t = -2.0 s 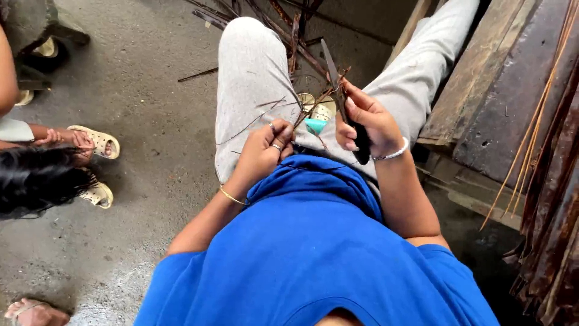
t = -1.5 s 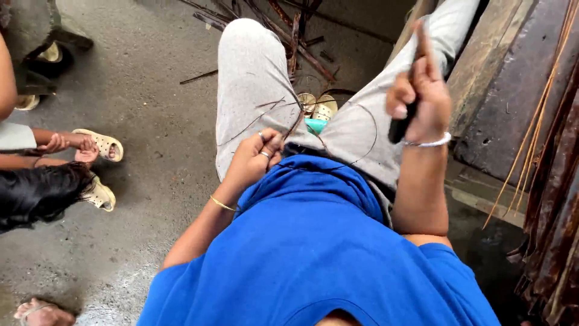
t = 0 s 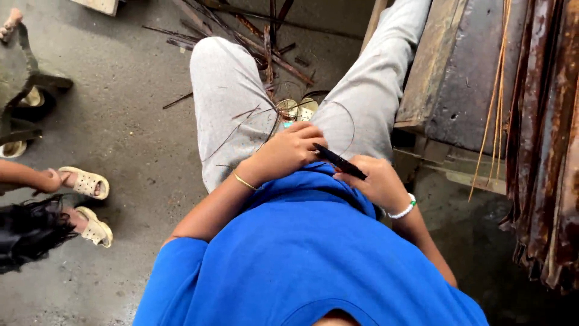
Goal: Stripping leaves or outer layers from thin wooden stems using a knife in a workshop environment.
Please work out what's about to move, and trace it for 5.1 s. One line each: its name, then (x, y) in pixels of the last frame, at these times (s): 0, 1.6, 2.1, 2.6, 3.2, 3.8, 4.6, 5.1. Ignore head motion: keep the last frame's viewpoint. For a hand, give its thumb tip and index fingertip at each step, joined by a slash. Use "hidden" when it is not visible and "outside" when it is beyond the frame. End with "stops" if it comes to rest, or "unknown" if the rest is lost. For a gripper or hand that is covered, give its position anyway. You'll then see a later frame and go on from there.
black-handled knife: (337, 160) hidden hidden hidden (300, 28) (288, 98) (283, 123) (284, 140)
long stem with dark brown leaf: hidden hidden hidden hidden (274, 33) (266, 45) (267, 57) (267, 64)
left hand: (324, 155)/(318, 157) (299, 146)/(308, 128) (293, 144)/(303, 127) (318, 111)/(326, 84) (301, 96)/(288, 55) (263, 97)/(272, 92) (273, 104)/(273, 93) (271, 105)/(271, 91)

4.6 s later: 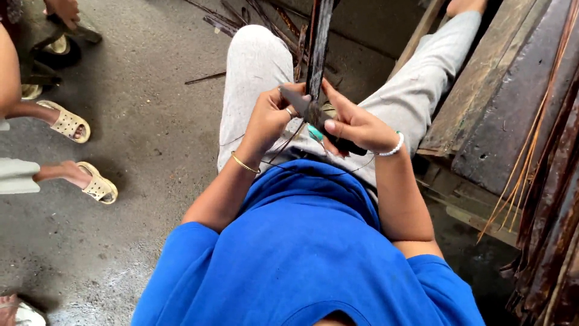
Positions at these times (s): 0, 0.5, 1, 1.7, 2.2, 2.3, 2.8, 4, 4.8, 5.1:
black-handled knife: (318, 120) (313, 136) (324, 129) (318, 142) (318, 146) (319, 148) (326, 139) (329, 138) (330, 107) (292, 104)
long stem with dark brown leaf: (318, 50) (316, 57) (326, 56) (323, 54) (323, 58) (323, 58) (330, 57) (341, 54) (318, 56) (297, 40)
left hand: (312, 98)/(315, 87) (309, 98)/(311, 84) (315, 99)/(320, 83) (311, 101)/(318, 91) (312, 103)/(317, 92) (312, 104)/(317, 93) (317, 106)/(323, 92) (313, 114)/(322, 95) (281, 125)/(294, 117) (263, 100)/(276, 96)
right hand: (327, 125)/(317, 83) (320, 140)/(305, 101) (332, 133)/(314, 95) (323, 142)/(303, 100) (325, 149)/(307, 108) (328, 150)/(311, 111) (333, 142)/(319, 103) (337, 140)/(328, 99) (334, 110)/(323, 78) (299, 119)/(290, 91)

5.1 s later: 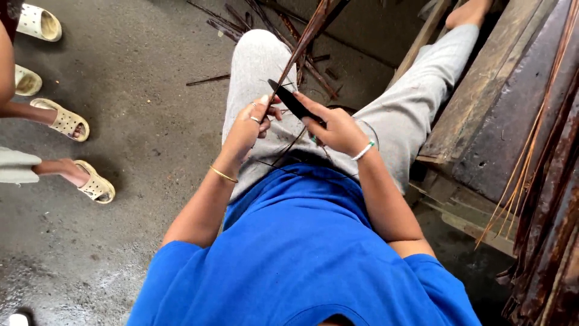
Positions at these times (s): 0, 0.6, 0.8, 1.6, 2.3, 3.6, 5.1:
black-handled knife: (297, 106) (319, 66) (341, 43) (370, 74) (367, 80) (319, 137) (357, 90)
long stem with dark brown leaf: (303, 43) (306, 49) (312, 59) (271, 36) (319, 37) (308, 94) (354, 26)
left hand: (268, 101)/(280, 99) (273, 107)/(282, 121) (274, 116)/(280, 134) (240, 76)/(248, 71) (316, 56)/(319, 54) (327, 169)/(329, 152) (309, 91)/(323, 91)
right hand: (303, 121)/(295, 94) (316, 81)/(326, 66) (338, 50)/(347, 37) (370, 62)/(367, 65) (362, 62)/(365, 66) (318, 141)/(319, 141) (368, 81)/(350, 72)

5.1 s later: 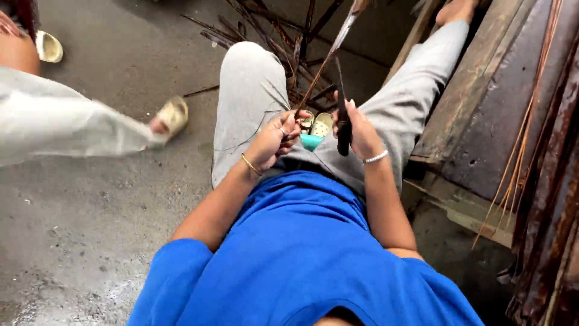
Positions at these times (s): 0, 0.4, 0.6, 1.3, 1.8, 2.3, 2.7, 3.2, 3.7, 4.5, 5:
black-handled knife: (343, 109) (349, 117) (328, 116) (312, 134) (312, 143) (306, 141) (307, 138) (338, 109) (342, 100) (346, 110) (373, 70)
long stem with dark brown leaf: (333, 50) (327, 55) (325, 47) (362, 53) (358, 55) (351, 64) (342, 68) (334, 96) (322, 101) (327, 90) (303, 81)
left hand: (294, 114)/(307, 112) (299, 115)/(306, 114) (298, 113)/(304, 116) (308, 122)/(315, 119) (304, 133)/(308, 131) (301, 136)/(298, 140) (291, 137)/(293, 141) (280, 153)/(283, 162) (237, 147)/(240, 150) (271, 133)/(270, 148) (235, 134)/(234, 150)
right hand: (352, 99)/(334, 91) (348, 120)/(348, 102) (330, 124)/(327, 99) (318, 138)/(304, 108) (317, 147)/(303, 117) (315, 146)/(303, 121) (310, 140)/(300, 116) (341, 115)/(337, 91) (342, 102)/(333, 90) (339, 91)/(331, 81) (368, 43)/(372, 49)

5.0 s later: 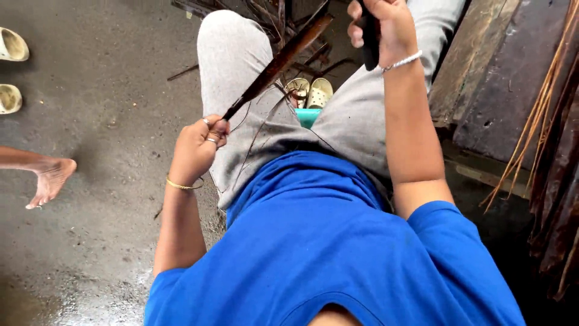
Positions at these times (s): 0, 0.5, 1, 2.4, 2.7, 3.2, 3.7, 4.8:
black-handled knife: (369, 27) (400, 16) (332, 56) (292, 118) (296, 131) (298, 139) (301, 142) (330, 108)
long stem with dark brown leaf: (289, 53) (202, 63) (269, 21) (320, 55) (332, 65) (341, 66) (351, 68) (341, 75)
left hand: (223, 123)/(225, 140) (142, 142)/(149, 153) (256, 53)/(269, 44) (279, 107)/(285, 126) (283, 136)/(271, 144) (282, 145)/(265, 148) (289, 137)/(287, 151) (287, 136)/(292, 157)
right hand: outside/(366, 2) outside (333, 60)/(322, 31) (299, 125)/(279, 97) (304, 138)/(282, 109) (307, 146)/(282, 117) (310, 148)/(286, 120) (333, 123)/(320, 85)

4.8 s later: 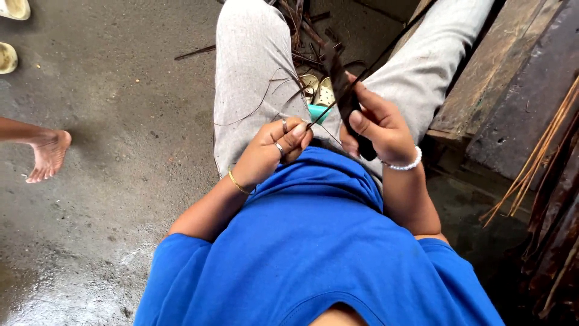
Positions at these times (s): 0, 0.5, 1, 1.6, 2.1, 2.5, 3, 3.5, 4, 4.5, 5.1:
black-handled knife: (349, 104) (348, 90) (425, 57) (326, 77) (370, 66) (403, 55) (395, 42) (389, 32) (403, 43) (403, 30) (329, 91)
long stem with dark brown leaf: (366, 72) (348, 72) (343, 72) (367, 42) (299, 69) (258, 67) (185, 72) (130, 46) (241, 26) (365, 4) (364, 35)
left hand: (303, 128)/(306, 150) (275, 143)/(283, 136) (207, 149)/(215, 157) (303, 80)/(308, 62) (218, 94)/(247, 88) (142, 117)/(168, 102) (57, 119)/(78, 116) (101, 84)/(99, 67) (300, 4)/outside (264, 97)/(256, 71) (312, 92)/(327, 88)
right hand: (350, 120)/(343, 80) (357, 102)/(355, 58) (420, 57)/(440, 14) (325, 89)/(329, 52) (366, 74)/(380, 35) (402, 50)/(420, 15) (408, 10)/outside (391, 24)/(410, 12) (398, 46)/(393, 25) outside (339, 102)/(336, 51)

